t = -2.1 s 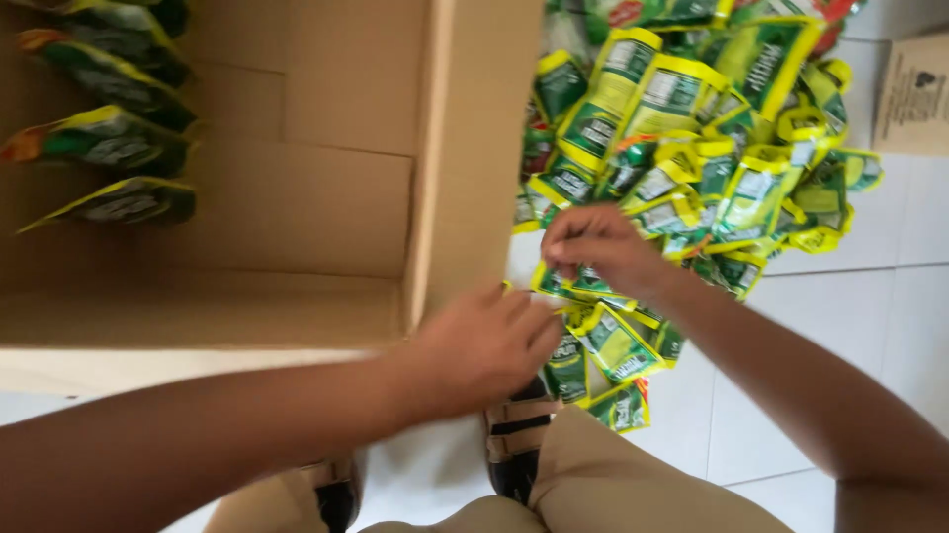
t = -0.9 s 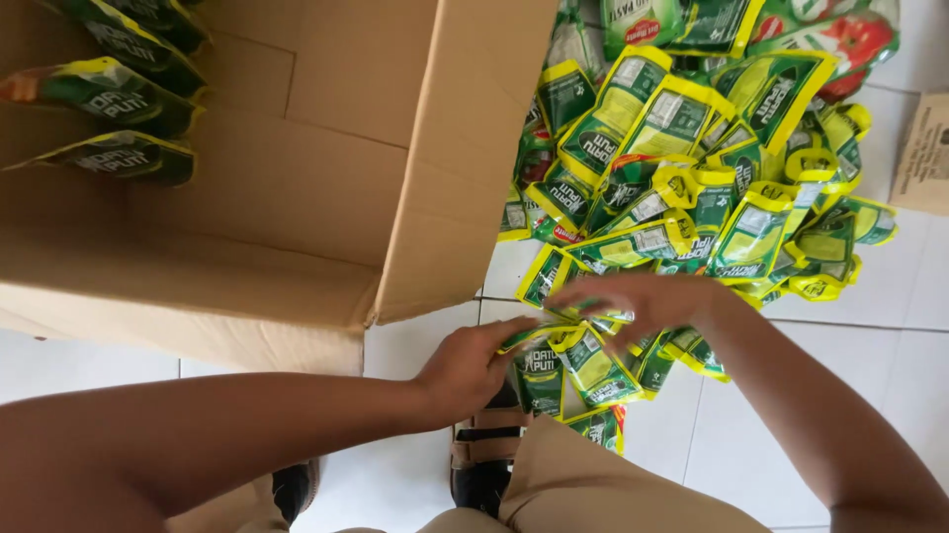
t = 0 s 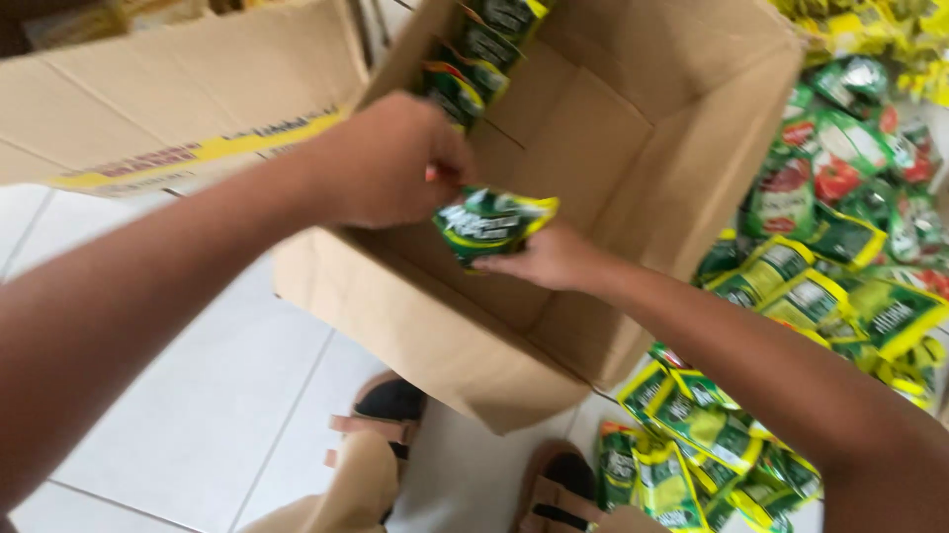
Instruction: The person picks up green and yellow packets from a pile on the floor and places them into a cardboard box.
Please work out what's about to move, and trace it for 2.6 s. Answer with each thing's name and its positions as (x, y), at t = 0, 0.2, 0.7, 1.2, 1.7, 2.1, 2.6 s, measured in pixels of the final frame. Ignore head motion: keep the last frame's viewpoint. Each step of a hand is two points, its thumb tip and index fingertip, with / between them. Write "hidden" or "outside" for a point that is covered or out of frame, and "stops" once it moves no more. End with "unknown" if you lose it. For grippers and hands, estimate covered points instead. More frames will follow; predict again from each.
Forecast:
green and yellow Datu Puti packet: (489, 222) (422, 223) (413, 239) (392, 215) stops
green and yellow Datu Puti packet: (670, 486) (670, 486) (670, 486) (670, 486) (670, 486) (670, 486) (694, 475)
left hand: (456, 198)/(471, 190) (375, 190)/(382, 193) (370, 216)/(372, 218) (370, 212)/(371, 209) (665, 442)/(659, 428) (594, 453)/(584, 443) (660, 472)/(689, 401)
right hand: (477, 267)/(474, 221) (414, 253)/(411, 221) (399, 242)/(395, 229) (477, 228)/(482, 222) (651, 450)/(644, 431) (648, 469)/(651, 426) (704, 446)/(696, 421)

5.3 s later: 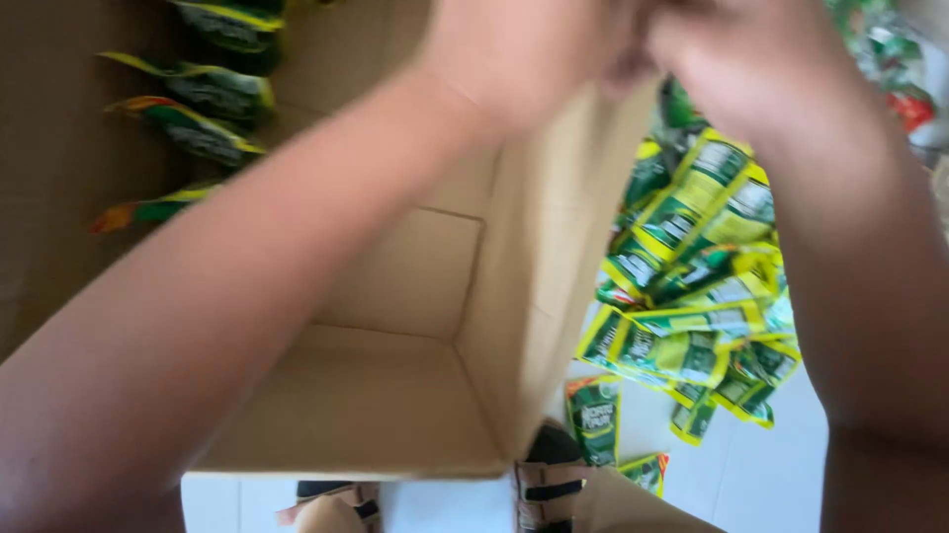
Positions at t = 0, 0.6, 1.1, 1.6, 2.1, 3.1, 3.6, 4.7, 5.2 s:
green and yellow Datu Puti packet: (692, 195) (697, 184) (678, 181) (827, 278) (424, 63) outside outside stops
green and yellow Datu Puti packet: (691, 275) (691, 275) (691, 275) (691, 275) (691, 275) (691, 275) (691, 275) (744, 295) (887, 244)

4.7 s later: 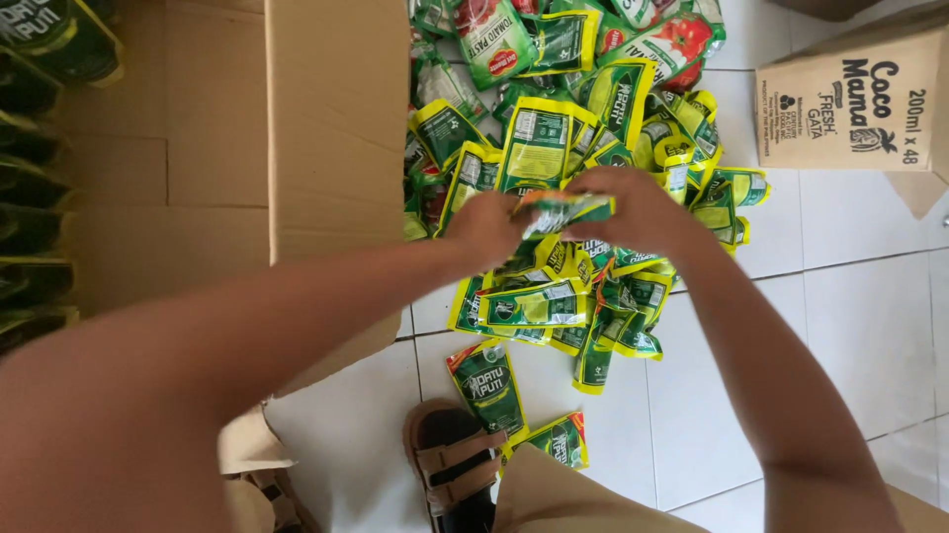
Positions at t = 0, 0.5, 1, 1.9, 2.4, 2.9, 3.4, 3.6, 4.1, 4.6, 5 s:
green and yellow Datu Puti packet: (560, 215) (467, 85) (97, 14) (120, 76) (99, 81) (76, 86) stops
green and yellow Datu Puti packet: (519, 275) (519, 275) (519, 275) (519, 275) (519, 275) (530, 296) (545, 288) (564, 304) (465, 220) (10, 71) (123, 140)
left hand: (539, 215)/(536, 214) (397, 69)/(403, 78) unknown
right hand: (564, 238)/(566, 208) (456, 179)/(440, 130) (152, 59)/outside (188, 109)/(188, 89) (188, 21)/(193, 26) (530, 272)/(520, 250) (561, 265)/(562, 259) (575, 260)/(571, 271) (479, 287)/(447, 209) (124, 122)/(89, 68) (170, 182)/(165, 140)

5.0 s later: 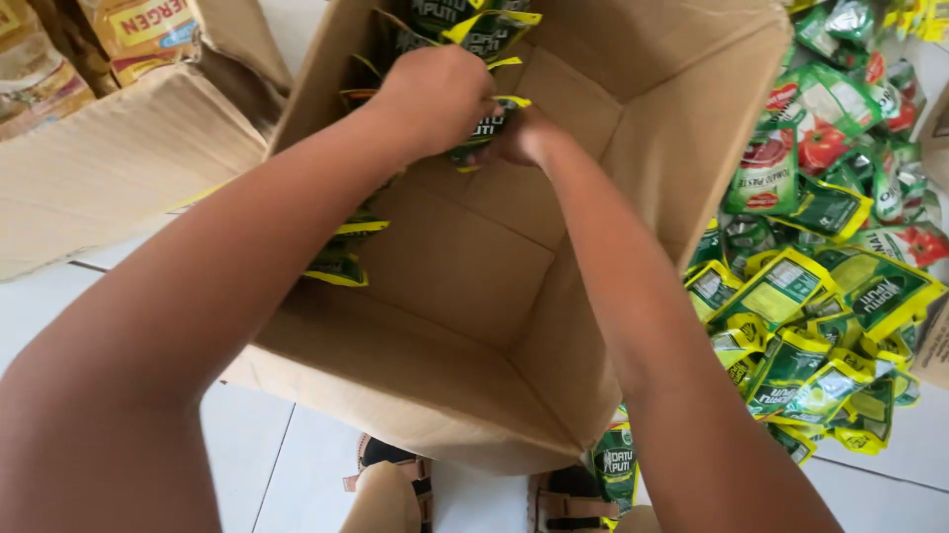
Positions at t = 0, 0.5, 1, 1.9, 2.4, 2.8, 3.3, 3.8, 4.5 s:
green and yellow Datu Puti packet: (486, 130) (475, 135) (471, 135) (462, 135) stops
green and yellow Datu Puti packet: (703, 404) (703, 404) (703, 404) (682, 407) (697, 411) (783, 384) (575, 166) (458, 156) (435, 174)
left hand: (495, 108)/(478, 104) (448, 127)/(457, 107) (662, 147)/(645, 135) (629, 409)/(670, 383) (685, 434)/(684, 402) (867, 387)/(797, 375) (597, 169)/(592, 141) (435, 152)/(435, 147) (395, 154)/(410, 123)
right hand: (470, 166)/(473, 128) (444, 171)/(448, 139) (611, 197)/(609, 200) (687, 432)/(693, 387) (704, 434)/(695, 423) (784, 455)/(766, 405) (550, 236)/(538, 165) (435, 205)/(439, 153) (471, 194)/(477, 172)

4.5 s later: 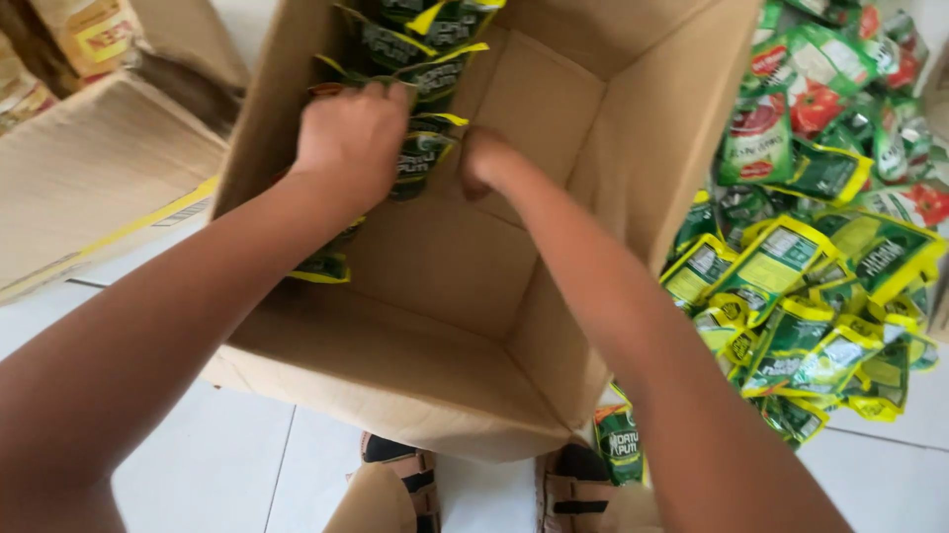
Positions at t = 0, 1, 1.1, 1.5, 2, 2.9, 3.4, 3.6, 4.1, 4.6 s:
green and yellow Datu Puti packet: hidden (637, 378) (633, 377) (674, 415) (743, 346) (455, 186) (415, 189) (416, 193) (394, 196) (394, 196)
left hand: (376, 139)/(387, 107) (613, 398)/(627, 359) (597, 388)/(628, 351) (634, 388)/(631, 365) (764, 347)/(751, 329) (448, 178)/(436, 169) (369, 192)/(370, 193) (374, 194)/(378, 186) (591, 256)/(567, 236) (681, 394)/(660, 374)
right hand: (461, 178)/(466, 156) (641, 423)/(664, 378) (639, 419)/(665, 370) (702, 438)/(668, 397) (786, 401)/(726, 356) (449, 234)/(431, 185) (408, 223)/(403, 187) (413, 225)/(406, 192) (632, 248)/(623, 236) (691, 386)/(685, 377)

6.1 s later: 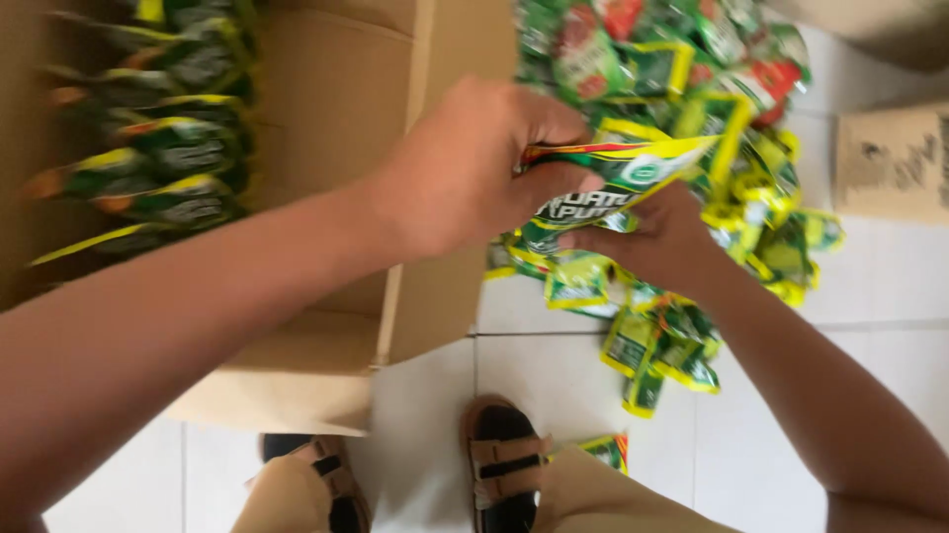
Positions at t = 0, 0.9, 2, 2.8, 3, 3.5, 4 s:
green and yellow Datu Puti packet: (601, 190) (265, 235) (176, 255) stops
green and yellow Datu Puti packet: (580, 278) hidden hidden (577, 269) (585, 278) (600, 241) (466, 181)
left hand: (580, 185)/(568, 168) (151, 233)/(158, 230) (410, 243)/(415, 227) (558, 277)/(589, 268) (564, 271)/(605, 267) (608, 275)/(611, 236) (481, 194)/(489, 143)
right hand: (571, 245)/(573, 184) (248, 248)/(238, 230) (444, 239)/(430, 216) (584, 281)/(585, 271) (591, 284)/(592, 286) (657, 232)/(633, 247) (513, 291)/(502, 217)

